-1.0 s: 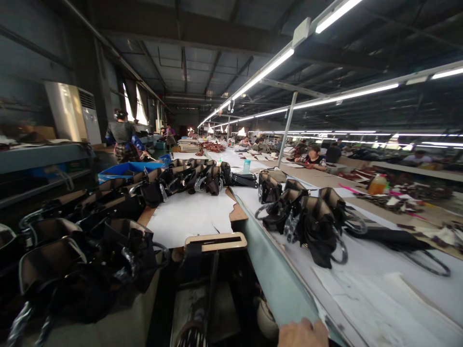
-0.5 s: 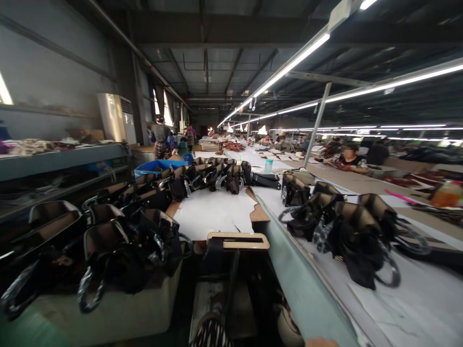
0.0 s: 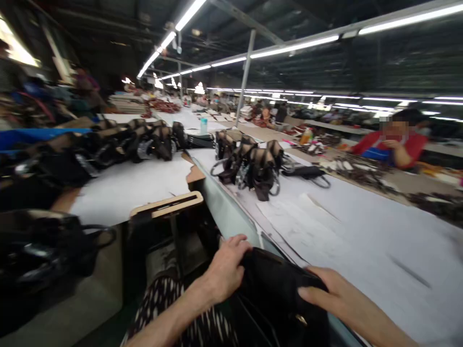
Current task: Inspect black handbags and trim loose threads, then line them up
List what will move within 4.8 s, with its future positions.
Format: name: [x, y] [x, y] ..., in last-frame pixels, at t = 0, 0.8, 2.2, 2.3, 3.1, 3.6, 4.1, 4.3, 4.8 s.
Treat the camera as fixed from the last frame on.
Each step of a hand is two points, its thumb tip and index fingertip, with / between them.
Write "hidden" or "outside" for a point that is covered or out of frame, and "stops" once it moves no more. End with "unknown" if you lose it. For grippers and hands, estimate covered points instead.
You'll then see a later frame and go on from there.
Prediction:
black handbag with gold hardware: [279, 297] [286, 306] [307, 341] [307, 344] [304, 335] [305, 330] [304, 330] [302, 330] [297, 326]
left hand: [239, 272]/[254, 254] [247, 276]/[255, 245] [235, 287]/[250, 272] [237, 285]/[252, 267] [257, 283]/[257, 294] [258, 274]/[255, 276] [254, 270]/[251, 266] [257, 275]/[258, 261] [259, 279]/[262, 272]
right hand: [305, 294]/[305, 299] [312, 299]/[311, 299] [346, 332]/[348, 344] [343, 331]/[345, 342] [339, 322]/[338, 331] [339, 321]/[336, 331] [338, 323]/[340, 336] [340, 325]/[339, 335] [336, 322]/[336, 329]

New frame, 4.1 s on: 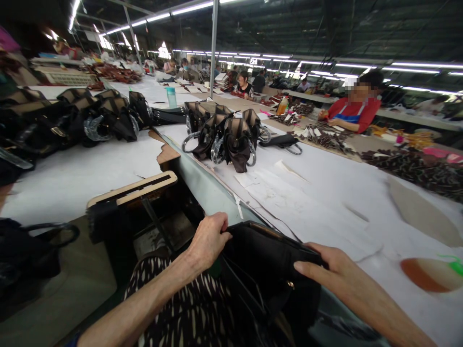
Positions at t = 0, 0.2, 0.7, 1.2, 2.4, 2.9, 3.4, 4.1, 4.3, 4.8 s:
black handbag with gold hardware: [271, 274] [269, 274] [265, 272] [256, 271] [241, 286] [240, 286] [239, 288] [239, 292] [238, 290] [242, 291]
left hand: [229, 236]/[225, 232] [232, 239]/[232, 227] [233, 242]/[236, 236] [220, 250]/[240, 240] [211, 271]/[233, 256] [211, 273]/[232, 258] [212, 272]/[232, 258] [212, 274]/[233, 258] [213, 274]/[234, 258] [219, 273]/[237, 256]
right hand: [297, 262]/[298, 271] [299, 263]/[298, 270] [296, 261]/[296, 266] [296, 268]/[290, 259] [283, 262]/[272, 254] [277, 261]/[269, 255] [277, 265]/[265, 260] [280, 268]/[272, 270] [282, 264]/[272, 263] [278, 262]/[272, 269]

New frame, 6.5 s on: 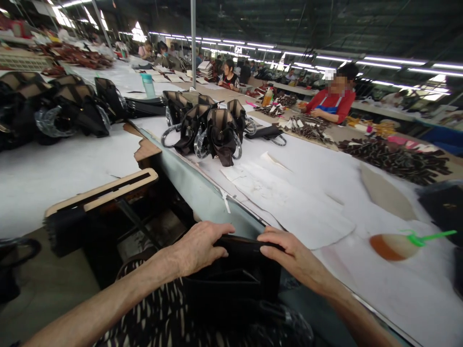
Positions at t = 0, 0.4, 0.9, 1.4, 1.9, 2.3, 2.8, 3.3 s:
black handbag with gold hardware: [235, 283] [239, 284] [238, 286] [238, 286] [237, 292] [235, 284] [235, 290] [234, 293]
left hand: [226, 253]/[235, 234] [231, 245]/[230, 250] [229, 242]/[229, 248] [229, 239]/[228, 244] [232, 241]/[243, 229] [213, 271]/[219, 235] [203, 259]/[223, 245] [218, 259]/[225, 250]
right hand: [262, 247]/[260, 256] [263, 246]/[261, 256] [263, 247]/[260, 255] [264, 249]/[259, 254] [247, 254]/[246, 247] [248, 243]/[260, 256] [249, 248]/[260, 261] [249, 249]/[259, 263]

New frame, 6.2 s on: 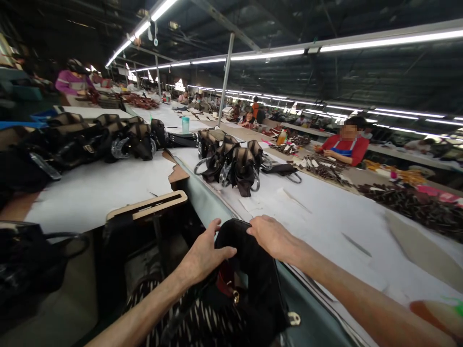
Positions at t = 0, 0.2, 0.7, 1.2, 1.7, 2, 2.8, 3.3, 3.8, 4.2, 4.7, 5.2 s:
black handbag with gold hardware: [250, 284] [237, 291] [252, 302] [256, 305] [243, 288] [239, 282] [262, 325] [266, 326] [263, 322] [264, 322] [263, 326] [263, 330]
left hand: [233, 251]/[222, 221] [217, 259]/[226, 230] [238, 257]/[246, 252] [243, 251]/[247, 258] [221, 263]/[224, 246] [205, 263]/[212, 253] [224, 285]/[235, 274] [245, 270]/[245, 282] [242, 268]/[244, 282] [244, 270]/[245, 285] [251, 275]/[249, 292] [248, 281]/[243, 292]
right hand: [250, 229]/[254, 236] [248, 240]/[253, 249] [263, 251]/[271, 261] [263, 256]/[269, 257] [243, 238]/[247, 243] [245, 236]/[252, 241] [279, 296]/[284, 303] [279, 300]/[290, 303] [275, 294]/[287, 293] [267, 274]/[285, 285] [265, 277]/[285, 286] [262, 278]/[283, 286]

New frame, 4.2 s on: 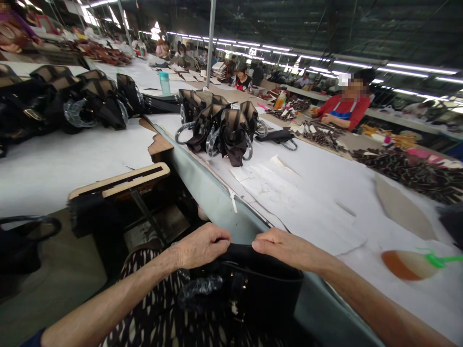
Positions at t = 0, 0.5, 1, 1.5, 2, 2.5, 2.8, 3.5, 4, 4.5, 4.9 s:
black handbag with gold hardware: [250, 294] [249, 298] [248, 301] [246, 299] [244, 297] [245, 301] [244, 296] [243, 293] [242, 296] stops
left hand: [230, 244]/[232, 258] [238, 250]/[235, 265] [234, 255]/[228, 266] [236, 250]/[231, 263] [235, 249]/[229, 260] [238, 251]/[231, 261] [222, 238]/[223, 253] [224, 241]/[220, 257] [223, 239]/[218, 257] [208, 247]/[212, 254] [208, 247]/[209, 260]
right hand: [256, 247]/[274, 257] [252, 250]/[274, 257] [250, 251]/[272, 257] [248, 247]/[269, 253] [247, 245]/[267, 253] [245, 254]/[261, 258] [246, 250]/[263, 254] [244, 251]/[259, 255] [227, 251]/[242, 255] stops

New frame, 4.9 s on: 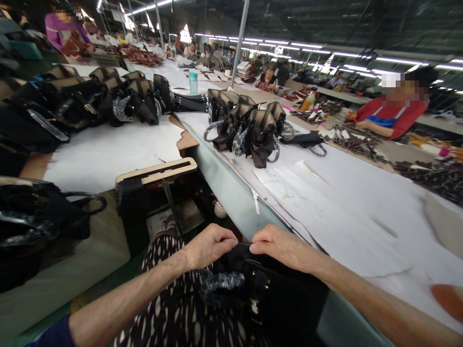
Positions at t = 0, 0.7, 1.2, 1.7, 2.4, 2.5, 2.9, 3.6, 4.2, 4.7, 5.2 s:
black handbag with gold hardware: [269, 294] [256, 268] [271, 297] [266, 297] [273, 298] [271, 298] [266, 302] [266, 285] [245, 280] [288, 262] [270, 277]
left hand: [237, 242]/[236, 255] [242, 244]/[234, 259] [245, 243]/[238, 263] [231, 252]/[234, 248] [238, 245]/[238, 260] [237, 244]/[238, 259] [249, 263]/[248, 269] [248, 242]/[243, 260] [237, 249]/[237, 265] [258, 258]/[267, 243] [253, 225]/[244, 238]
right hand: [254, 250]/[270, 255] [248, 251]/[255, 263] [246, 254]/[258, 266] [245, 249]/[264, 260] [260, 245]/[273, 258] [269, 241]/[272, 255] [280, 256]/[283, 264] [291, 229]/[295, 246] [280, 240]/[295, 260] [264, 203]/[273, 206] [257, 233]/[254, 230]

